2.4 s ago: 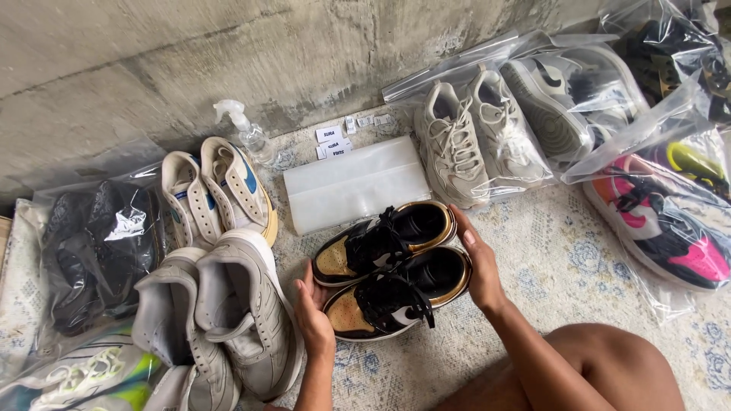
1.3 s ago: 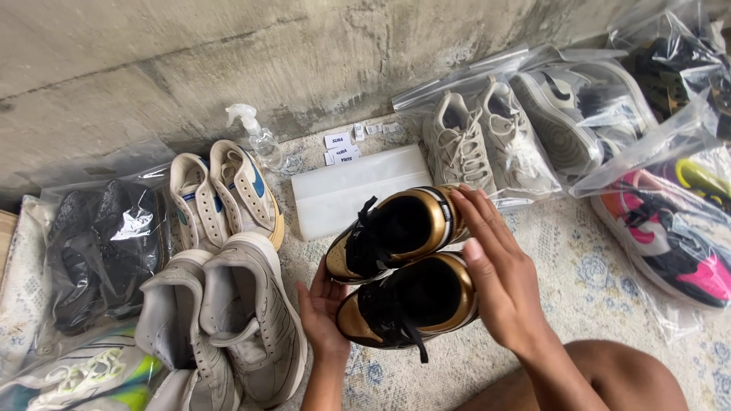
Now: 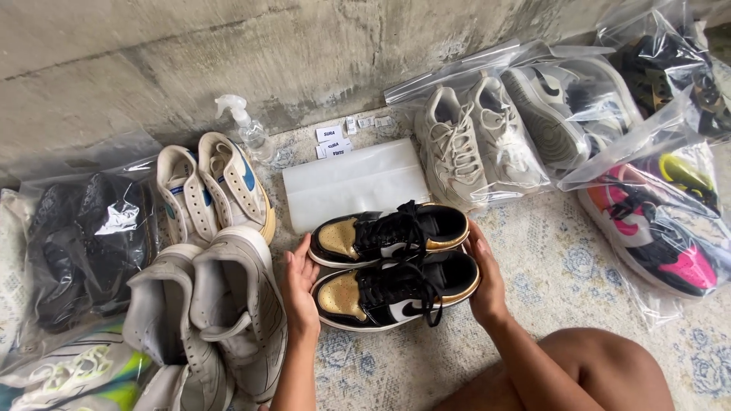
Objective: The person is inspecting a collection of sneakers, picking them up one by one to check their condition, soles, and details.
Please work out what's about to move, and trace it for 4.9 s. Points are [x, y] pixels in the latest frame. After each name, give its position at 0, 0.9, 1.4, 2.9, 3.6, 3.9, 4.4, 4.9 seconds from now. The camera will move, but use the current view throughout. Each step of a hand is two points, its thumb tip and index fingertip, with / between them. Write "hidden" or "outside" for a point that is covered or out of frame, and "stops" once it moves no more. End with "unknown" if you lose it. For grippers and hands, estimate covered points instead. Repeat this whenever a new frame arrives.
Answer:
black and gold sneaker: [388, 236] [383, 241] [369, 244] [372, 249] [372, 246] [367, 236] [377, 236] [377, 233]
black and gold sneaker: [394, 291] [406, 288] [401, 284] [403, 290] [416, 285] [428, 269] [435, 275] [434, 269]
left hand: [289, 258]/[311, 235] [305, 297]/[313, 270] [308, 309]/[312, 284] [361, 291]/[316, 262] [372, 298]/[342, 273] [366, 290]/[336, 263] [366, 303]/[345, 263] [358, 291]/[340, 262]
right hand: [482, 247]/[466, 218] [479, 213]/[445, 194] [453, 194]/[420, 186] [446, 250]/[454, 247] [450, 243]/[459, 238] [463, 218]/[467, 212] [478, 216]/[469, 205] [473, 214]/[471, 195]

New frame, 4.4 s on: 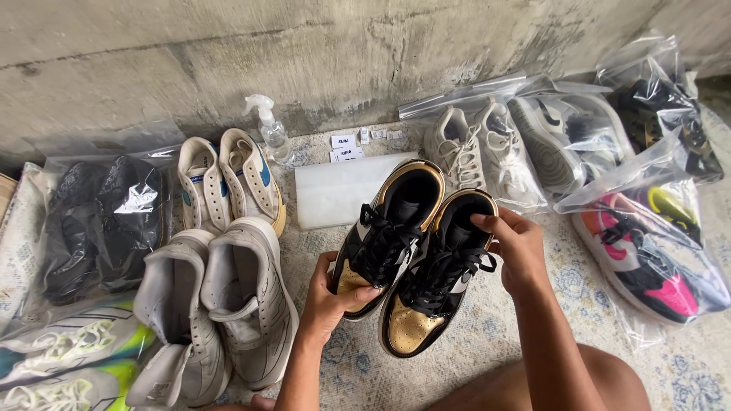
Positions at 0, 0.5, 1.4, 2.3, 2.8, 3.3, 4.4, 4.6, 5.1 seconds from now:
black and gold sneaker: [386, 234] [377, 237] [378, 261] [385, 256] [389, 240] [385, 226] [373, 230] [373, 229] [368, 224]
black and gold sneaker: [437, 274] [437, 268] [408, 309] [414, 304] [422, 286] [428, 279] [417, 275] [417, 273] [417, 268]
left hand: [372, 295]/[354, 258] [365, 284]/[349, 257] [360, 286]/[342, 261] [392, 353]/[344, 268] [411, 332]/[346, 257] [357, 276]/[330, 240] [307, 262]/[338, 254] [314, 265]/[334, 252] [324, 268]/[337, 258]
right hand: [481, 221]/[472, 212] [477, 218]/[475, 202] [451, 264]/[456, 252] [460, 243]/[424, 229] [466, 229]/[433, 220] [494, 218]/[455, 191] [485, 222]/[448, 191] [484, 223]/[451, 191] [477, 209]/[445, 181]

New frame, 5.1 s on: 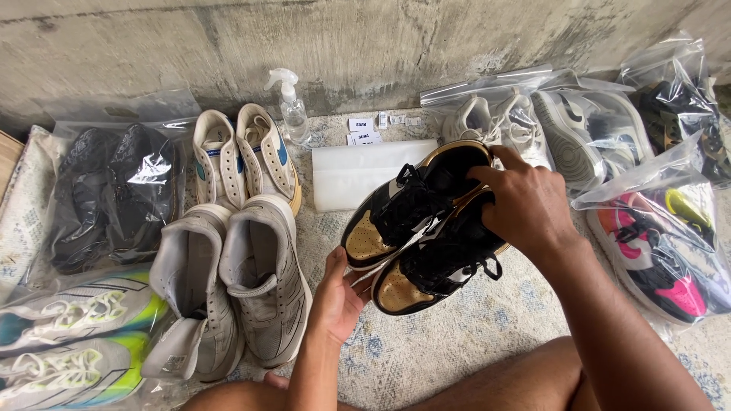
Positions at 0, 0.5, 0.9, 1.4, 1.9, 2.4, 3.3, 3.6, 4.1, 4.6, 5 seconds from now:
black and gold sneaker: [411, 205] [400, 209] [408, 215] [410, 232] [429, 236] stops
black and gold sneaker: [440, 258] [439, 265] [429, 273] [408, 289] [411, 289] [418, 293] [425, 270] [429, 275] [412, 298] [411, 292] [413, 290]
left hand: [343, 253]/[355, 245] [353, 265]/[383, 260] [320, 243]/[355, 244] [347, 237]/[338, 233] [356, 263]/[338, 275] [351, 326]/[356, 267] [370, 283]/[365, 257] [371, 295]/[364, 250] [388, 339]/[346, 286] [376, 319]/[339, 271] [343, 239]/[324, 237]
right hand: [506, 202]/[474, 172] [459, 188]/[463, 190] [503, 224]/[476, 195] [463, 265]/[456, 239] [468, 275]/[492, 220] [469, 320]/[463, 260] [492, 256]/[481, 269] [497, 272]/[491, 243] [471, 316]/[462, 266] [472, 312]/[465, 261] [483, 248]/[484, 223]

